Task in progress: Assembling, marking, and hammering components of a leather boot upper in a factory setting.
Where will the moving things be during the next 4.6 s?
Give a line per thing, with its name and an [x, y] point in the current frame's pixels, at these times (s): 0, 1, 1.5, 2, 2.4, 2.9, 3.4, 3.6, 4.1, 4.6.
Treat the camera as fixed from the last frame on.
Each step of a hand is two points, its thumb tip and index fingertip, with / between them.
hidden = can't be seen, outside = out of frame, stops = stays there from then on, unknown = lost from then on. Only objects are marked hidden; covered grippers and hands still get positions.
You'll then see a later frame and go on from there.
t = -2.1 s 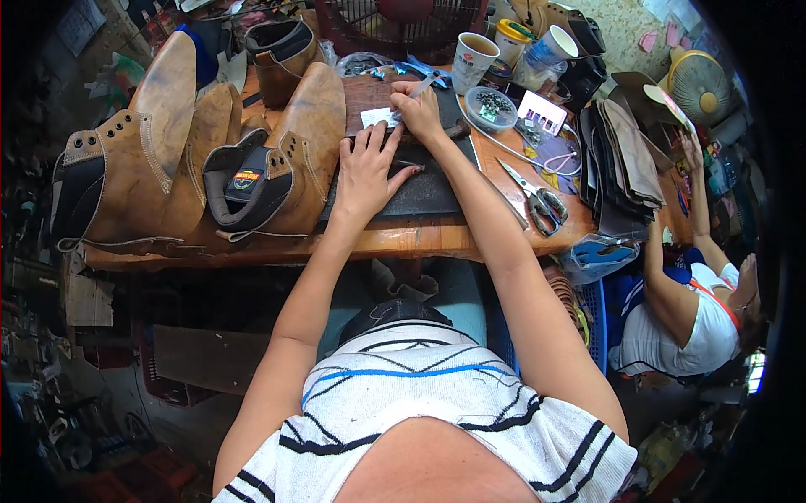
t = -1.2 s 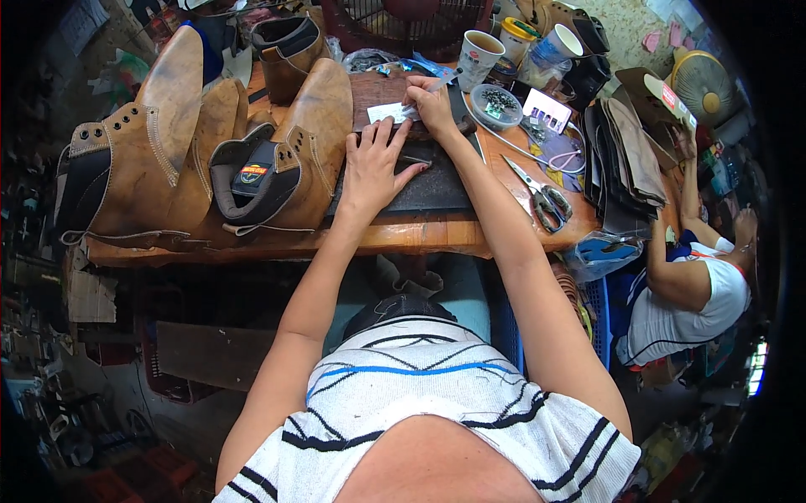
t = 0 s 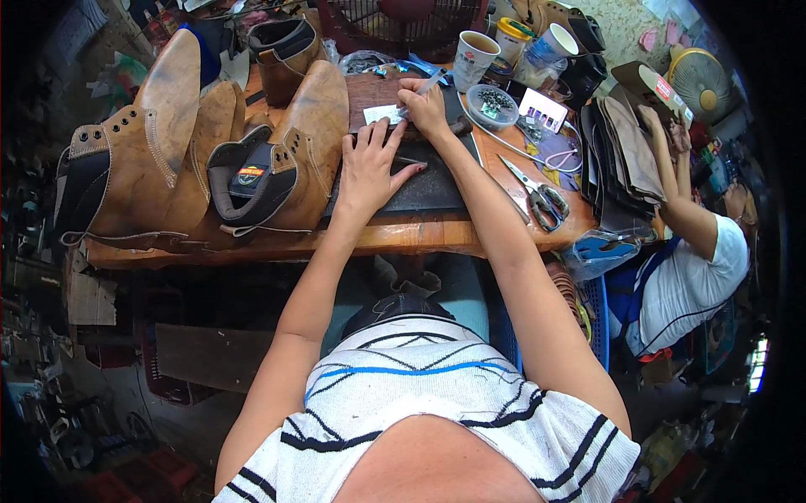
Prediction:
clear and blue ballpoint pen: [423, 89] [433, 89] [431, 91] [432, 90] [433, 89] [433, 90] [455, 88] [447, 85] [448, 88] [444, 102]
right hand: [401, 94]/[405, 101] [408, 93]/[410, 101] [408, 93]/[410, 102] [410, 93]/[412, 102] [411, 93]/[413, 100] [412, 92]/[413, 100] [428, 78]/[423, 83] [422, 76]/[420, 75] [440, 66]/[416, 62] [414, 89]/[412, 86]

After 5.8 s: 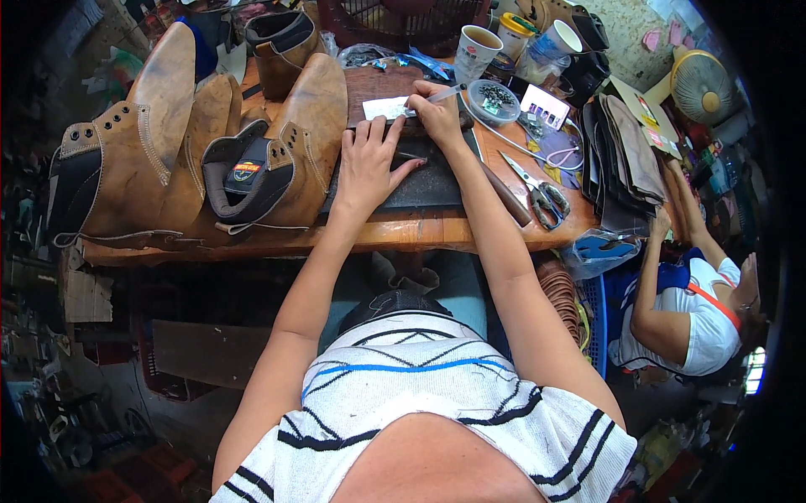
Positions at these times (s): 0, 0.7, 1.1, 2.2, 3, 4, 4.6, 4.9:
right hand: [409, 99]/[421, 105] [403, 94]/[410, 103] [398, 97]/[406, 106] [417, 95]/[419, 104] [417, 95]/[421, 102] [419, 95]/[422, 102] stops

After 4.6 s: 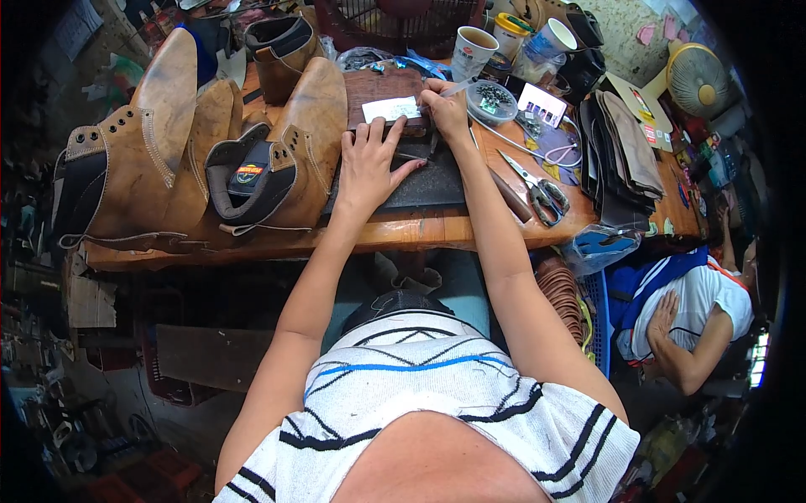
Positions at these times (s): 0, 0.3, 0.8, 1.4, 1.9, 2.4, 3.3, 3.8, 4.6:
clear and blue ballpoint pen: [447, 93] [447, 93] [446, 93] [447, 91] [447, 92] [446, 92] [454, 89] [440, 89] [423, 83]
right hand: [424, 94]/[424, 103] [423, 95]/[424, 103] [422, 95]/[423, 103] [423, 94]/[424, 102] [424, 94]/[425, 102] [424, 94]/[426, 102] [427, 71]/[415, 69] [410, 95]/[409, 84] [400, 89]/[401, 93]

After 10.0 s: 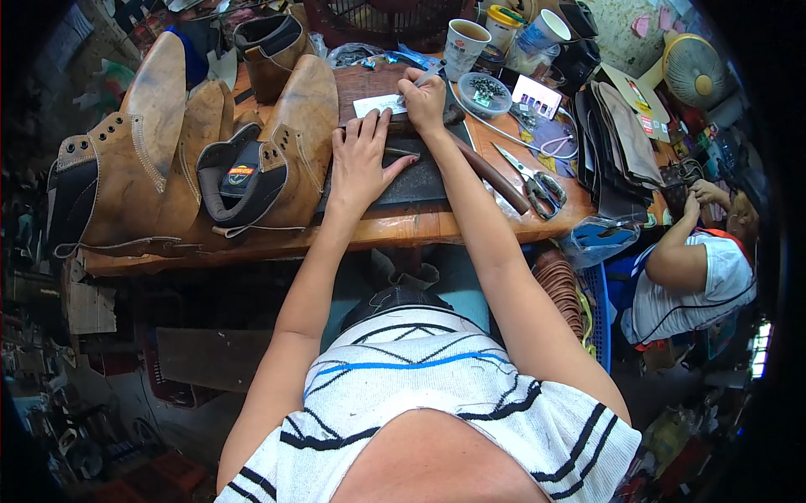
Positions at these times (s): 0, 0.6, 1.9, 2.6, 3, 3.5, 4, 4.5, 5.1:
clear and blue ballpoint pen: [421, 82] [422, 81] [406, 77] stops
right hand: [403, 81]/[404, 89] [404, 81]/[406, 90] [386, 82]/[392, 88] stops

